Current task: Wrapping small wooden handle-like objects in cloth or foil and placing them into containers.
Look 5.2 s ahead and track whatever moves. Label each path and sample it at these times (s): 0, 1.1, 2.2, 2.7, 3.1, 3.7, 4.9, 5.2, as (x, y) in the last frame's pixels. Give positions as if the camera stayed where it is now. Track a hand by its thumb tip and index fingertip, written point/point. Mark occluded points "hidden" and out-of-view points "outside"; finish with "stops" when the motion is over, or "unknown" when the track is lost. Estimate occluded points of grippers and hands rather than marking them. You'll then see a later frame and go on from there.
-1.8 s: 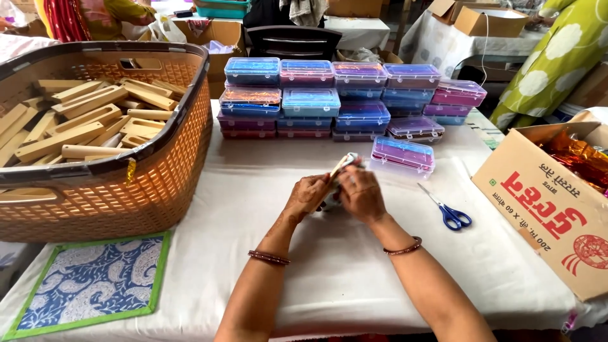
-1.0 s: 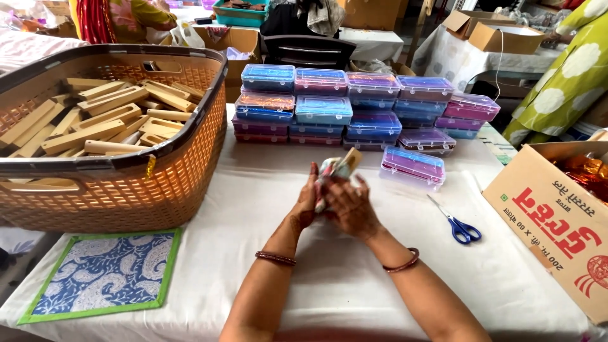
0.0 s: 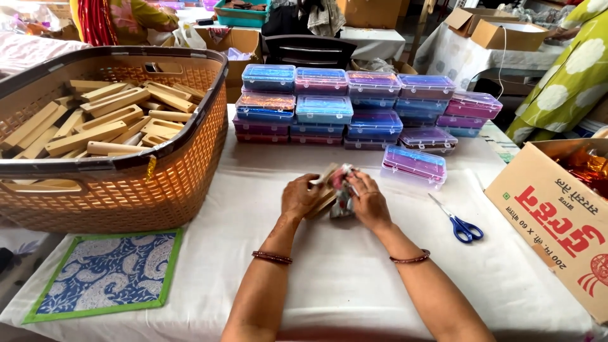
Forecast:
floral wiping cloth: (342, 190) (339, 197) (327, 186) (332, 191) (329, 202) (356, 183) (347, 186) (373, 170)
slotted wooden holder: (323, 182) (322, 198) (318, 200) (324, 199) (334, 190) (332, 190) (326, 185) (338, 179)
slotted wooden holder: (325, 200) (325, 207) (326, 210) (327, 207) (344, 194) (337, 198) (334, 194) (341, 193)
left hand: (322, 184)/(319, 179) (310, 195)/(313, 189) (302, 204)/(314, 193) (314, 200)/(316, 192) (322, 220)/(312, 171) (325, 214)/(321, 180) (311, 192)/(314, 177) (325, 184)/(328, 176)
right hand: (350, 192)/(347, 177) (332, 202)/(339, 184) (329, 190)/(329, 177) (327, 193)/(335, 177) (325, 207)/(325, 189) (353, 191)/(360, 176) (354, 196)/(348, 184) (382, 176)/(381, 164)

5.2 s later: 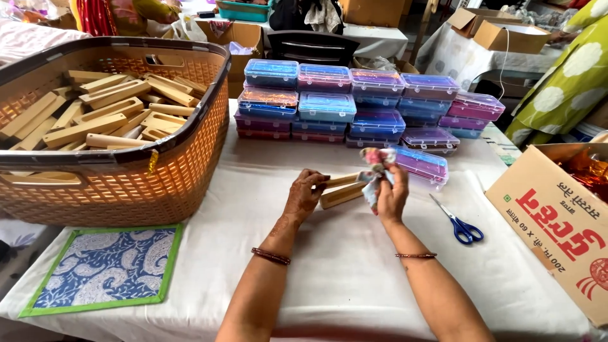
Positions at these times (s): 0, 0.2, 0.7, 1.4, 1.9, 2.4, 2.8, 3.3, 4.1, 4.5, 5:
floral wiping cloth: (375, 172) (369, 173) (361, 184) (337, 185) (344, 186) (366, 183) (350, 172) (395, 164) (374, 174) (338, 192) (340, 192)
slotted wooden holder: (340, 181) (342, 184) (337, 180) (326, 190) (332, 196) (342, 196) (341, 165) (355, 183) (348, 182) (346, 187) (344, 193)
slotted wooden holder: (343, 195) (347, 195) (343, 194) (336, 199) (331, 203) (345, 201) (350, 195) (357, 188) (349, 187) (348, 192) (346, 198)
left hand: (326, 185)/(329, 177) (331, 201)/(335, 190) (336, 212)/(333, 191) (327, 201)/(324, 187) (328, 211)/(324, 169) (331, 206)/(331, 192) (331, 178)/(337, 174) (342, 192)/(345, 184) (341, 188)/(340, 181) (331, 210)/(326, 201) (330, 216)/(327, 194)
right hand: (384, 178)/(384, 165) (377, 182)/(374, 166) (364, 194)/(365, 176) (334, 199)/(334, 177) (338, 201)/(339, 183) (366, 189)/(367, 177) (350, 191)/(354, 171) (394, 169)/(398, 160) (375, 174)/(380, 159) (334, 200)/(337, 181) (330, 205)/(331, 190)

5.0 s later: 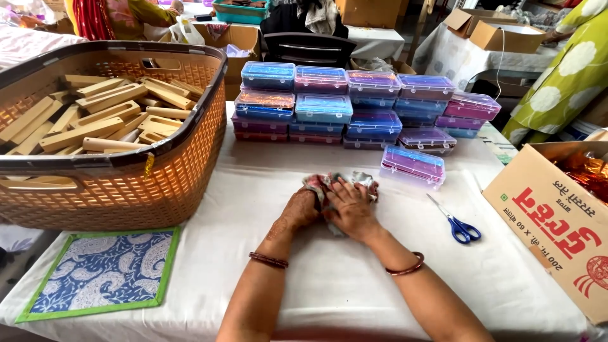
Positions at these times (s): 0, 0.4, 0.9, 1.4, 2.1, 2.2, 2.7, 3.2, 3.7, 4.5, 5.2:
floral wiping cloth: (337, 190) (367, 178) (343, 188) (327, 189) (338, 180) (328, 192) (369, 190) (341, 191) (349, 184) (349, 179) (374, 165)
slotted wooden holder: (342, 191) (341, 196) (332, 197) (343, 198) (335, 195) (346, 195) (340, 195) (334, 197) (329, 193) (340, 186) (348, 195)
left hand: (328, 214)/(325, 192) (329, 210)/(329, 192) (321, 211)/(322, 171) (328, 179)/(320, 152) (322, 210)/(312, 162) (319, 210)/(312, 161) (326, 209)/(315, 163) (318, 208)/(318, 163) (324, 204)/(326, 192) (339, 195)/(332, 179) (341, 189)/(349, 192)
right hand: (327, 203)/(329, 188) (371, 189)/(369, 175) (337, 193)/(339, 177) (341, 198)/(331, 190) (350, 187)/(345, 182) (333, 208)/(330, 191) (372, 191)/(372, 192) (336, 195)/(343, 196) (342, 192)/(341, 179) (355, 175)/(353, 170) (366, 169)/(370, 155)

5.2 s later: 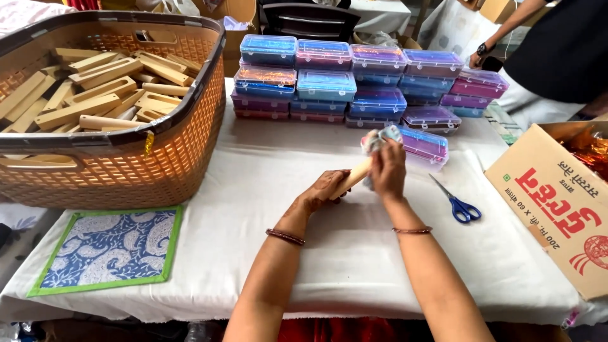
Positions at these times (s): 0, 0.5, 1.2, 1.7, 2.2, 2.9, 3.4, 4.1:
floral wiping cloth: (379, 147) (349, 156) (346, 176) (359, 160) (369, 172) (362, 168) (367, 171) (367, 170)
slotted wooden holder: (351, 178) hidden hidden (339, 174) (342, 173) (335, 174) stops
left hand: (344, 171)/(353, 174) (331, 158)/(341, 163) (331, 181)/(329, 173) (331, 186)/(328, 173) (335, 186)/(329, 168) (322, 187)/(320, 145) stops
right hand: (370, 151)/(375, 137) (327, 177)/(322, 158) (331, 178)/(329, 162) (362, 160)/(359, 148) (365, 166)/(366, 156) (359, 165)/(359, 158) (364, 166)/(358, 158) (365, 163)/(364, 160)

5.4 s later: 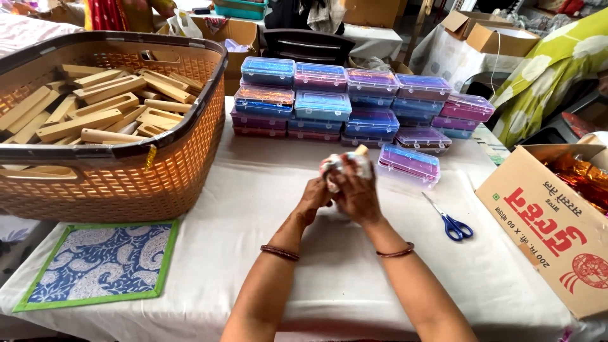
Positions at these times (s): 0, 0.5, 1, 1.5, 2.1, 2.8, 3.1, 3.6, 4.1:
floral wiping cloth: (342, 171) (341, 172) (372, 168) (355, 170) (346, 168) (325, 189) (347, 163) (348, 168) (336, 172)
slotted wooden holder: (344, 167) (339, 167) (345, 183) (328, 178) (332, 169) (325, 170) (323, 186) (321, 184) (318, 183)
left hand: (331, 172)/(340, 185) (325, 173)/(335, 182) (341, 186)/(336, 186) (316, 169)/(321, 173) (321, 167)/(331, 176) (290, 162)/(317, 172) (303, 165)/(325, 177) (309, 168)/(319, 178) (308, 165)/(317, 177)
right hand: (332, 187)/(331, 165) (337, 182)/(334, 166) (367, 170)/(367, 162) (351, 179)/(348, 165) (344, 183)/(339, 166) (310, 218)/(310, 192) (327, 192)/(337, 163) (342, 181)/(337, 174) (323, 193)/(320, 180)

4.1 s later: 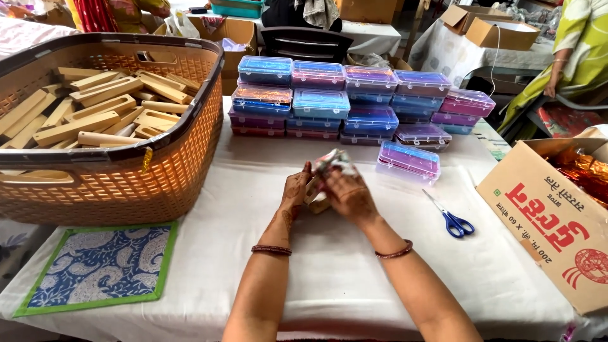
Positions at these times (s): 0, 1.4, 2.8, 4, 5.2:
floral wiping cloth: (335, 169) (343, 178) (361, 189) (348, 172) (347, 164)
slotted wooden holder: (318, 181) (325, 163) (300, 172) (300, 172) (317, 175)
slotted wooden holder: (325, 202) (326, 205) (330, 197) hidden (321, 181)
left hand: (308, 163)/(317, 175) (312, 174)/(316, 170) (332, 220)/(331, 184) (313, 188)/(316, 156) (326, 193)/(316, 161)
right hand: (323, 191)/(319, 178) (337, 188)/(330, 170) (351, 188)/(344, 174) (325, 179)/(318, 175) (334, 170)/(338, 157)

